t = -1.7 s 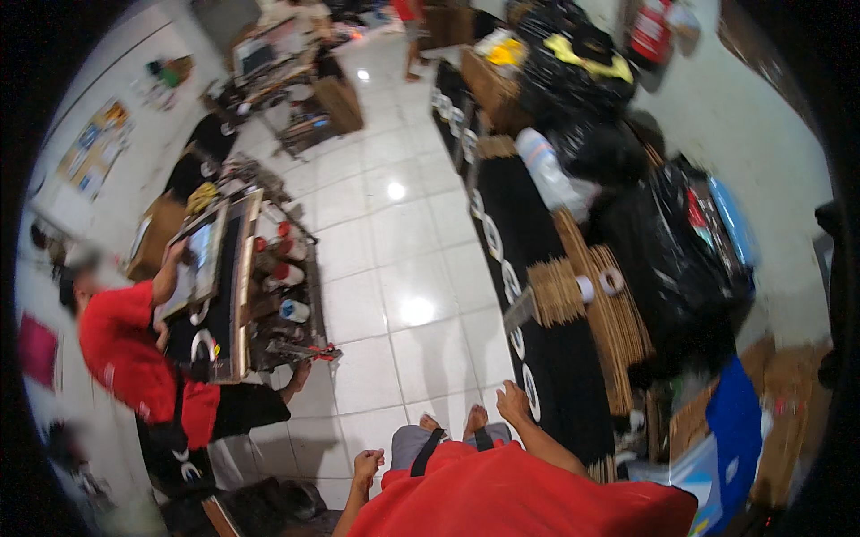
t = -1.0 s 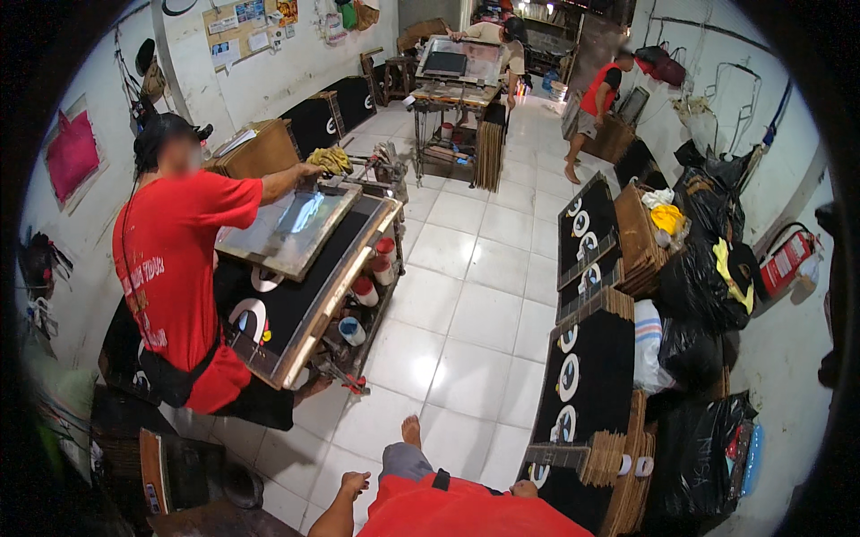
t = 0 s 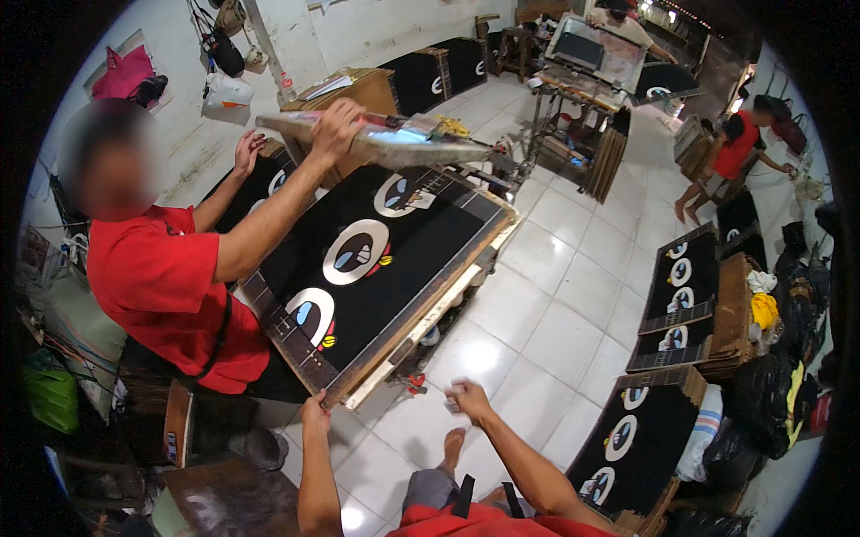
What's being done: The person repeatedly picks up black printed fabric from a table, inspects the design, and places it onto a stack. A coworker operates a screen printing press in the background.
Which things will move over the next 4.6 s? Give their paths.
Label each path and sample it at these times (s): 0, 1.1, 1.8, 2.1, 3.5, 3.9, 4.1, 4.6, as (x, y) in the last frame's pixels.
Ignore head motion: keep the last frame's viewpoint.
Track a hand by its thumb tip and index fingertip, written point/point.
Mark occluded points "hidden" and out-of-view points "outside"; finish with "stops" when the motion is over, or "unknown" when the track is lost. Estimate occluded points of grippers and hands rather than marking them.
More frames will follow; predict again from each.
board with black cat-print fabric: (360, 258) (525, 321) (667, 274) (684, 328) (597, 428) (599, 426) (607, 419) (613, 410)
left hand: (322, 388)/(322, 395) (380, 291)/(376, 280) (635, 15)/(591, 28) (766, 87)/(736, 91) (449, 424)/(443, 411) (445, 439)/(439, 443) (466, 433)/(462, 434) (448, 433)/(443, 435)
right hand: (451, 390)/(451, 387) (558, 465)/(567, 449) (571, 484)/(590, 456) (520, 494)/(533, 468) (606, 445)/(609, 444) (610, 445)/(617, 443) (617, 436)/(623, 436) (619, 430)/(625, 431)

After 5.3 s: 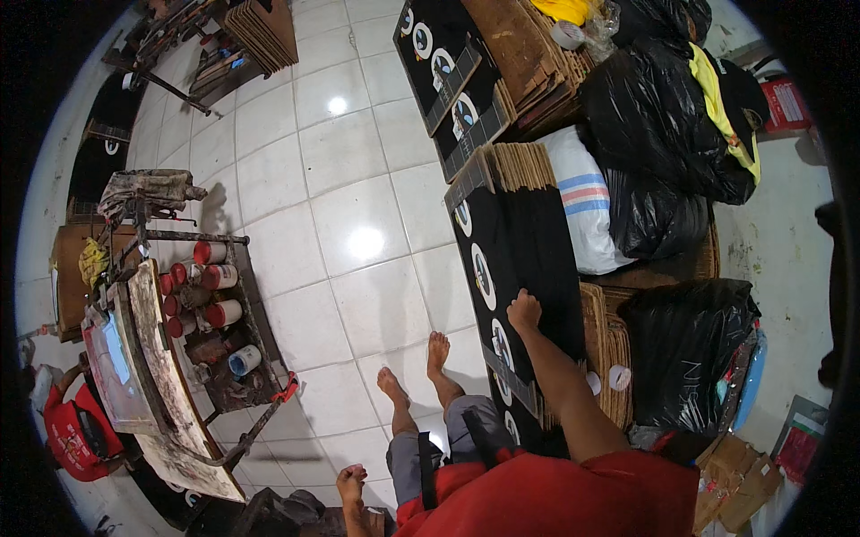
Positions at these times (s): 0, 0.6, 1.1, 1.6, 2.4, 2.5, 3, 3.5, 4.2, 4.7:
left hand: (358, 466)/(358, 468) (356, 446)/(355, 445) (328, 441)/(329, 443) (346, 453)/(348, 452) (517, 525)/(514, 511) outside/(546, 532) (560, 534)/(545, 535) (549, 531)/(534, 530) (545, 527)/(532, 527) (538, 517)/(525, 516)
right hand: (514, 302)/(521, 298) (492, 354)/(505, 339) (500, 447)/(504, 440) (503, 452)/(506, 450) (462, 442)/(462, 430) (456, 445)/(455, 433) (448, 451)/(446, 439) (442, 451)/(439, 440) (444, 440)/(444, 431) (444, 442)/(443, 434)

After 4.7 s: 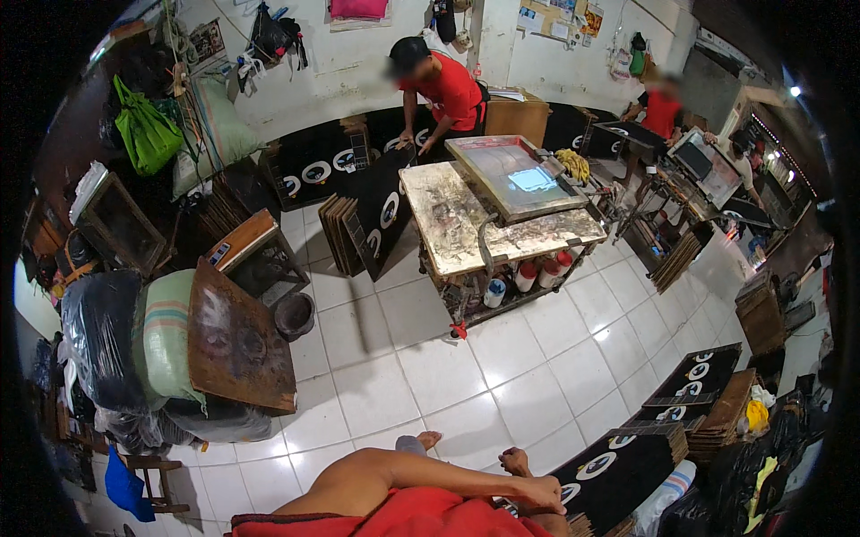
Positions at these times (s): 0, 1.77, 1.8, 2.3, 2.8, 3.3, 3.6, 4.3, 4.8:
left hand: (561, 515)/(545, 510) (401, 446)/(392, 448) (403, 447)/(393, 448) (407, 452)/(398, 448) (449, 394)/(441, 397) (465, 416)/(456, 417) (458, 437)/(447, 434) stops
right hand: (500, 457)/(504, 456) (498, 492)/(498, 491) (497, 494)/(498, 492) (501, 492)/(502, 493) (506, 487)/(507, 488) (511, 507)/(508, 509) (527, 501)/(527, 501) (504, 519)/(505, 516) (511, 507)/(511, 507)

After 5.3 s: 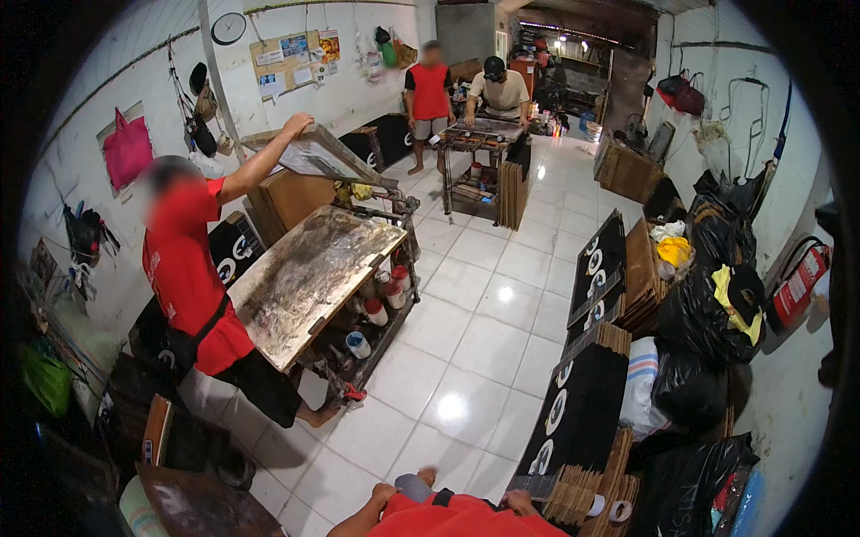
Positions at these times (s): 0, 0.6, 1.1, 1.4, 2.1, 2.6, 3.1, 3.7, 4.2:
left hand: (401, 490)/(394, 493) (397, 495)/(391, 499) outside/(242, 531) unknown
right hand: (503, 501)/(502, 503) (501, 499)/(500, 503) (511, 497)/(511, 500) (505, 487)/(505, 490) (509, 490)/(508, 493) (509, 496)/(508, 498) (512, 492)/(510, 494) (507, 505)/(504, 506) (505, 484)/(501, 485)

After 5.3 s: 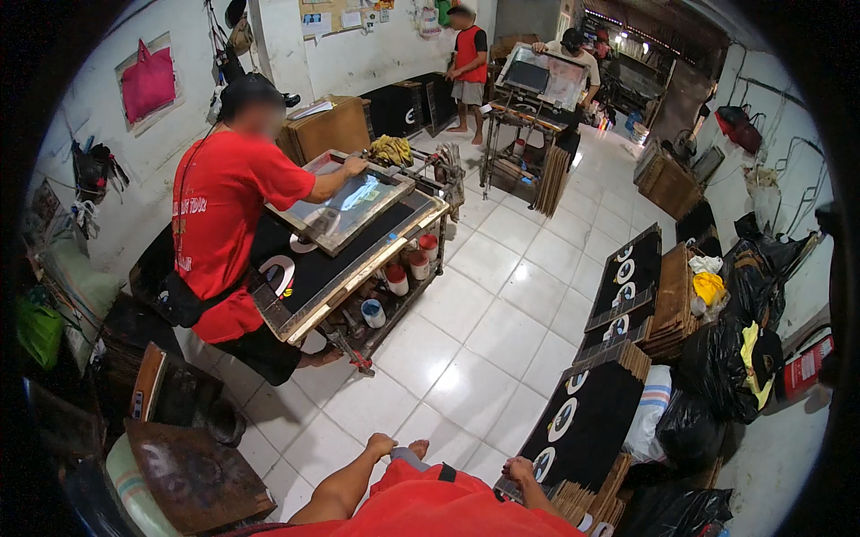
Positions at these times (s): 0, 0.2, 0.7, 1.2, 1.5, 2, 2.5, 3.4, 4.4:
board with black cat-print fabric: (329, 252) (329, 252) (329, 252) (329, 252) (329, 252) (329, 252) (329, 252) (315, 213) (317, 225)
left hand: (397, 444)/(392, 448) (398, 453)/(390, 455) (392, 460)/(384, 462) (383, 462)/(376, 465) (369, 453)/(367, 457) (345, 402)/(344, 405) (356, 410)/(354, 412) (271, 353)/(273, 356) (289, 204)/(287, 193)
right hand: (507, 464)/(505, 462) (507, 470)/(504, 471) (505, 475)/(502, 478) (499, 477)/(494, 479) (500, 480)/(495, 481) (482, 455)/(479, 453) (485, 466)/(483, 467) (374, 300)/(369, 300) (395, 387)/(407, 377)

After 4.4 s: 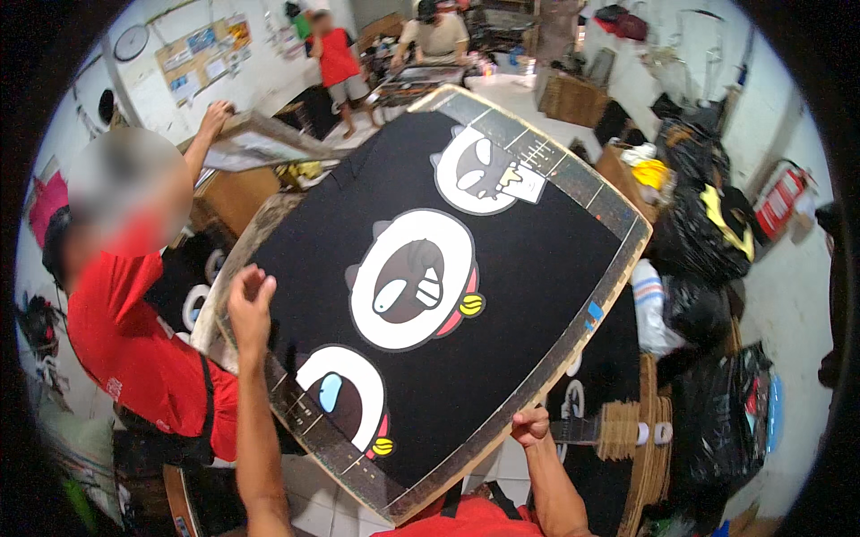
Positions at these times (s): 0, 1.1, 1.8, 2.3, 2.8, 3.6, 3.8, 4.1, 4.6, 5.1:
board with black cat-print fabric: (423, 285) (680, 404) (599, 496) (629, 496) (622, 485) stops
left hand: (270, 283)/(258, 271) (687, 379)/(682, 352) (561, 461)/(552, 462) (635, 468)/(640, 463) outside outside outside outside (463, 529)/(464, 530) (483, 458)/(482, 461)
right hand: (516, 416)/(520, 399) (708, 411)/(712, 388) (636, 528)/(638, 521) outside/(634, 532) (625, 522)/(627, 518) (632, 511)/(633, 512) (632, 512)/(634, 513) (640, 511)/(644, 512) (606, 513)/(609, 511) (611, 488)/(609, 492)

